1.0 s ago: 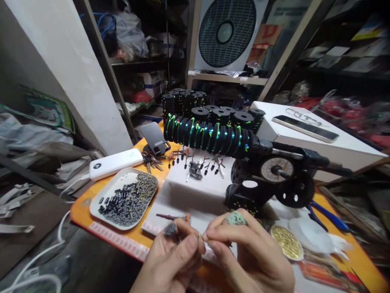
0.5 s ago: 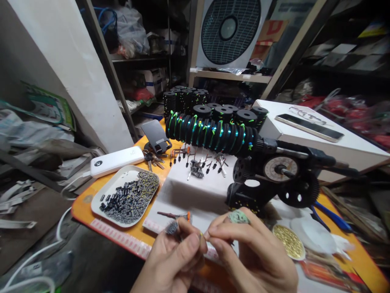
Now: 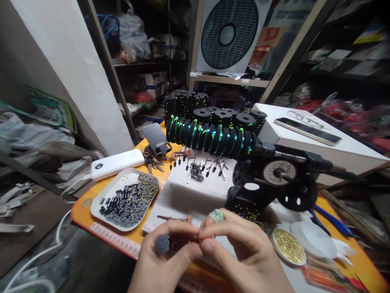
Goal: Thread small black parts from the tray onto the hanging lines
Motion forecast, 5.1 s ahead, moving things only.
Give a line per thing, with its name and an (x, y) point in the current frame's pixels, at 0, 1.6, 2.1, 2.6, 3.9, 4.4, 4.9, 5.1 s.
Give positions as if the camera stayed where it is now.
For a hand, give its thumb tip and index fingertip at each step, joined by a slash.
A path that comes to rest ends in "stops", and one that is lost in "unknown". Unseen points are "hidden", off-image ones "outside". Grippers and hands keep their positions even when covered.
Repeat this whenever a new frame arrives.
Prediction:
gray bead stopper bundle: (162, 243) hidden hidden (168, 232) hidden hidden (109, 231) (176, 210)
green bead stopper bundle: (216, 216) (242, 186) (196, 248) (213, 215) (206, 224) (208, 224) (220, 216) (219, 211)
right hand: (203, 239)/(197, 244) (230, 194)/(213, 180) (194, 289)/(177, 265) (201, 235)/(193, 243) (196, 242)/(185, 247) (193, 246)/(185, 245) (211, 238)/(203, 244) (211, 235)/(213, 245)

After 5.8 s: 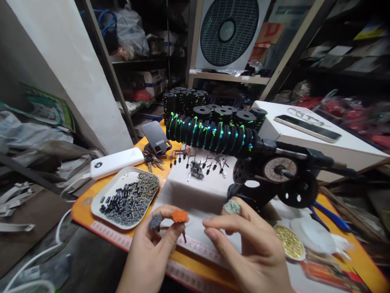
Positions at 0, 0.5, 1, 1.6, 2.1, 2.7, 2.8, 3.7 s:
gray bead stopper bundle: (155, 222) (167, 248) (149, 230) (140, 261) (138, 272) (152, 259) (139, 250) (177, 220)
green bead stopper bundle: (232, 208) (224, 215) (218, 217) (213, 223) (211, 225) (215, 218) (216, 214) (224, 209)
orange bead stopper bundle: (179, 216) (191, 233) (164, 219) (164, 247) (163, 259) (173, 242) (158, 232) (197, 214)
left hand: (183, 216)/(179, 218) (193, 232)/(194, 241) (179, 223)/(174, 228) (171, 238)/(175, 249) (173, 245)/(175, 250) (181, 233)/(182, 245) (171, 224)/(172, 238) (181, 227)/(191, 224)
right hand: (211, 228)/(204, 229) (205, 232)/(198, 233) (204, 231)/(195, 237) (199, 240)/(191, 244) (198, 241)/(190, 247) (203, 238)/(196, 246) (205, 234)/(199, 242) (205, 226)/(196, 230)

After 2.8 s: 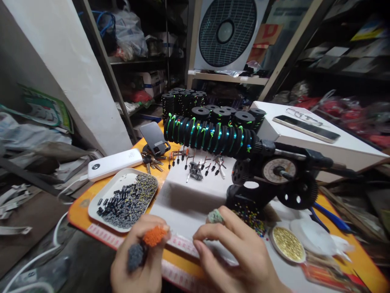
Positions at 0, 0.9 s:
gray bead stopper bundle: (135, 256) (175, 223)
green bead stopper bundle: (214, 216) (222, 212)
orange bead stopper bundle: (155, 236) (196, 217)
left hand: (168, 228)/(169, 241) (179, 230)/(189, 227)
right hand: (204, 237)/(197, 246) (204, 229)/(194, 233)

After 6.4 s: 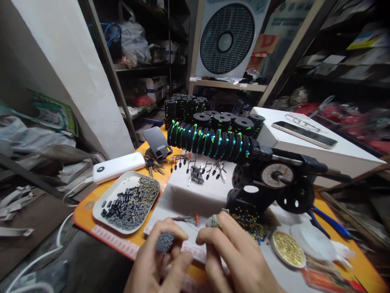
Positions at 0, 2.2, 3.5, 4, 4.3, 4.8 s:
gray bead stopper bundle: (165, 242) (175, 234) (84, 236) (103, 196) (99, 187) (141, 239)
left hand: (192, 244)/(190, 237) (186, 236)/(182, 257) (98, 220)/(121, 213) (114, 202)/(112, 199) (110, 196)/(106, 199) (179, 236)/(174, 232)
right hand: (209, 244)/(198, 249) (202, 240)/(194, 243) unknown

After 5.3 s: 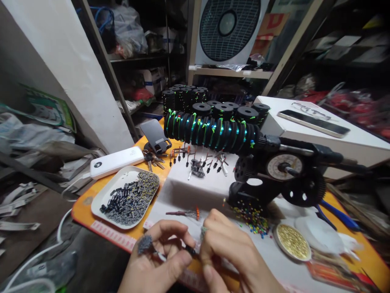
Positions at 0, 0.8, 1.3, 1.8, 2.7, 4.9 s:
gray bead stopper bundle: (144, 245) hidden hidden (135, 281) (156, 235) (159, 224)
green bead stopper bundle: (203, 232) (204, 231) (210, 222) (210, 228) (220, 246) (212, 225)
small black tube part: (191, 251) (193, 255) (190, 245) (196, 247) (210, 253) hidden
right hand: (210, 261)/(217, 275) (212, 262)/(216, 275) (199, 243)/(189, 248) (202, 257)/(191, 260) (207, 264)/(203, 209) (206, 240)/(195, 252)

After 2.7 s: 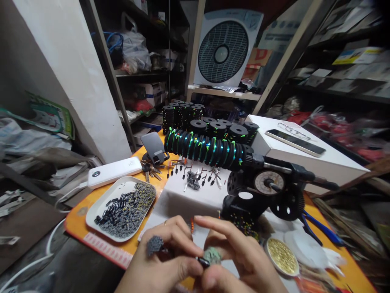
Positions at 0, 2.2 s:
gray bead stopper bundle: (154, 245) (156, 235)
green bead stopper bundle: (212, 256) (205, 236)
left hand: (208, 267)/(200, 261) (176, 234)/(176, 229)
right hand: (200, 274)/(198, 220) (199, 251)/(189, 263)

